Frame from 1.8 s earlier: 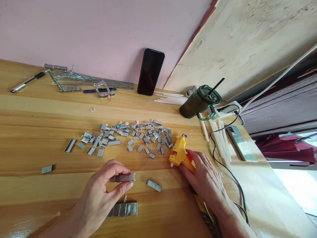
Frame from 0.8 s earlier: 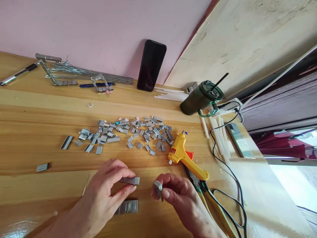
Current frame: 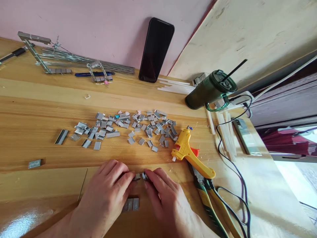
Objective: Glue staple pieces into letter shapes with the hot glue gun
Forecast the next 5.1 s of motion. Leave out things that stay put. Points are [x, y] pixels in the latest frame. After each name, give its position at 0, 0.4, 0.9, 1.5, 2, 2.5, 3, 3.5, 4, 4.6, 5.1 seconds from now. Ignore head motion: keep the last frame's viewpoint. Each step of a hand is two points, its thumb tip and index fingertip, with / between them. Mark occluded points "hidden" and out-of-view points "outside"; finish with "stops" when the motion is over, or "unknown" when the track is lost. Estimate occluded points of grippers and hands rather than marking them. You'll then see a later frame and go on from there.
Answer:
short glued staple strip: [145, 177] [143, 175] [142, 183] [142, 184] [142, 185] [141, 185] [140, 185] [140, 185] [140, 185] [138, 185] [139, 181]
right hand: [151, 180]/[142, 176] [151, 177]/[142, 178] [147, 179]/[140, 184] [147, 178]/[139, 185] [147, 179]/[140, 185] [146, 179]/[139, 183] [146, 180]/[137, 185] [145, 180]/[138, 186] [145, 181]/[139, 184] [142, 183]/[139, 187] [146, 182]/[139, 186]

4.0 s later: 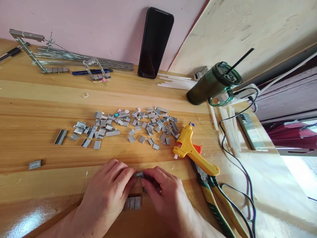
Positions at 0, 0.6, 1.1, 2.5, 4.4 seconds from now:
long glued staple strip: [138, 175] [138, 175] [138, 175] [138, 175] [124, 179]

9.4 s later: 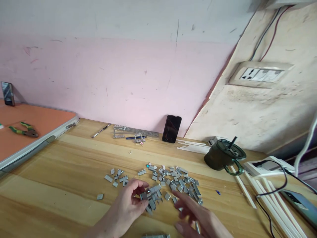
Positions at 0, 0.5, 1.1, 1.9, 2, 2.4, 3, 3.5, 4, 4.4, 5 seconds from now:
clump of staple pieces: [152, 197] [152, 203] [157, 195] [158, 191] stops
small angular staple letter: [139, 139] [139, 139] [139, 139] [139, 139] [143, 138] [140, 140] [145, 150] [156, 162] [162, 162] [164, 172] [169, 187]
small metal staple piece: hidden hidden hidden hidden hidden hidden hidden hidden [147, 160] [144, 171] [144, 185]
left hand: [151, 202]/[151, 189] [154, 205]/[153, 203] [140, 179]/[145, 181] [146, 137]/[146, 132] [146, 137]/[146, 133] [142, 137]/[141, 133] [143, 143]/[142, 139] [149, 152]/[149, 152] [151, 159]/[149, 159] [147, 172]/[145, 170] [146, 184]/[147, 188]
right hand: [170, 217]/[165, 190] [154, 208]/[154, 199] [160, 194]/[152, 190] [158, 197]/[157, 192] [158, 197]/[157, 193] [158, 193]/[154, 185] [159, 166]/[158, 159] [158, 164]/[154, 157] [161, 164]/[160, 163] [161, 169]/[160, 172] [164, 180]/[172, 188]

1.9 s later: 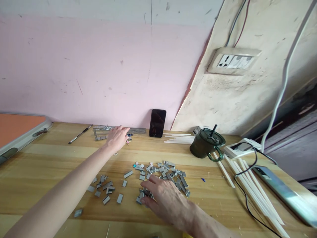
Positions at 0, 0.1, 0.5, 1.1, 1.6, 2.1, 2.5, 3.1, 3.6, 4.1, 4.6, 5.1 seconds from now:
small angular staple letter: [128, 138] [128, 137] [125, 140] [130, 150] [142, 162] [147, 161] [150, 171] [157, 186] [158, 188] [163, 196] [163, 218] [169, 209]
small metal staple piece: hidden hidden hidden hidden hidden [130, 162] [127, 174] [129, 190] [128, 188] [131, 191] [140, 201] [125, 190]
left hand: [130, 135]/[130, 130] [131, 136]/[130, 131] [126, 136]/[126, 132] [127, 143]/[126, 138] [134, 152]/[134, 152] [134, 160]/[134, 160] [130, 176]/[130, 172] [130, 190]/[133, 192] [126, 188]/[132, 191] [131, 191]/[136, 192] [142, 203]/[142, 198] [130, 187]/[134, 186]
right hand: [144, 200]/[144, 194] [145, 200]/[144, 195] [144, 195]/[141, 187] [145, 166]/[144, 158] [144, 163]/[140, 157] [146, 163]/[146, 162] [146, 170]/[146, 172] [151, 180]/[159, 187] [151, 178]/[158, 186] [150, 183]/[149, 185] [143, 203]/[142, 207] [151, 195]/[148, 200]

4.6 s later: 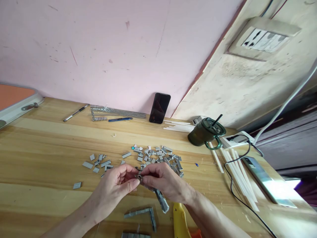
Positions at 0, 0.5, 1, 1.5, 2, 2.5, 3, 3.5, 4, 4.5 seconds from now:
small angular staple letter: [158, 194] [164, 186] [158, 198] [157, 220] [161, 206] [160, 200] [161, 195] [158, 207] [156, 211] [154, 203]
small metal staple piece: [139, 178] [125, 169] [131, 177] [135, 180] [138, 176] hidden hidden hidden hidden hidden
left hand: [141, 180]/[140, 176] [130, 166]/[133, 166] [134, 172]/[137, 172] [142, 178]/[142, 184] [138, 174]/[138, 178] [134, 162]/[139, 161] [147, 183]/[151, 187] [145, 194]/[150, 193] [144, 204]/[150, 195] [138, 211]/[150, 213]
right hand: [141, 180]/[139, 184] [149, 174]/[145, 178] [150, 177]/[148, 183] [141, 179]/[137, 185] [142, 175]/[142, 181] [156, 153]/[157, 157] [162, 176]/[158, 175] [164, 204]/[149, 211] [160, 210]/[145, 211] [163, 214]/[155, 196]

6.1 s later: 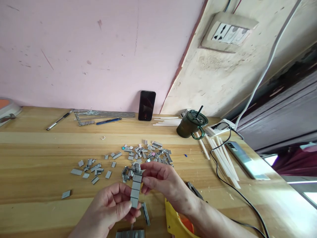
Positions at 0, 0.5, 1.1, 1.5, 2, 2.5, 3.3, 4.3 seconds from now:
small angular staple letter: [136, 185] [141, 198] [134, 199] [129, 198] [96, 151] [94, 142] [96, 146] [95, 147]
left hand: [134, 198]/[135, 199] [129, 196]/[127, 193] [129, 199]/[127, 197] [121, 195]/[125, 195] [95, 155]/[94, 153] [91, 142]/[92, 141] [93, 146]/[93, 142] [92, 145]/[93, 143]
right hand: [142, 180]/[137, 169] [135, 195]/[127, 177] [133, 188]/[126, 182] [133, 191]/[124, 189] [144, 181]/[137, 182] [142, 187]/[136, 186] [140, 189]/[135, 188] [139, 191]/[135, 191]

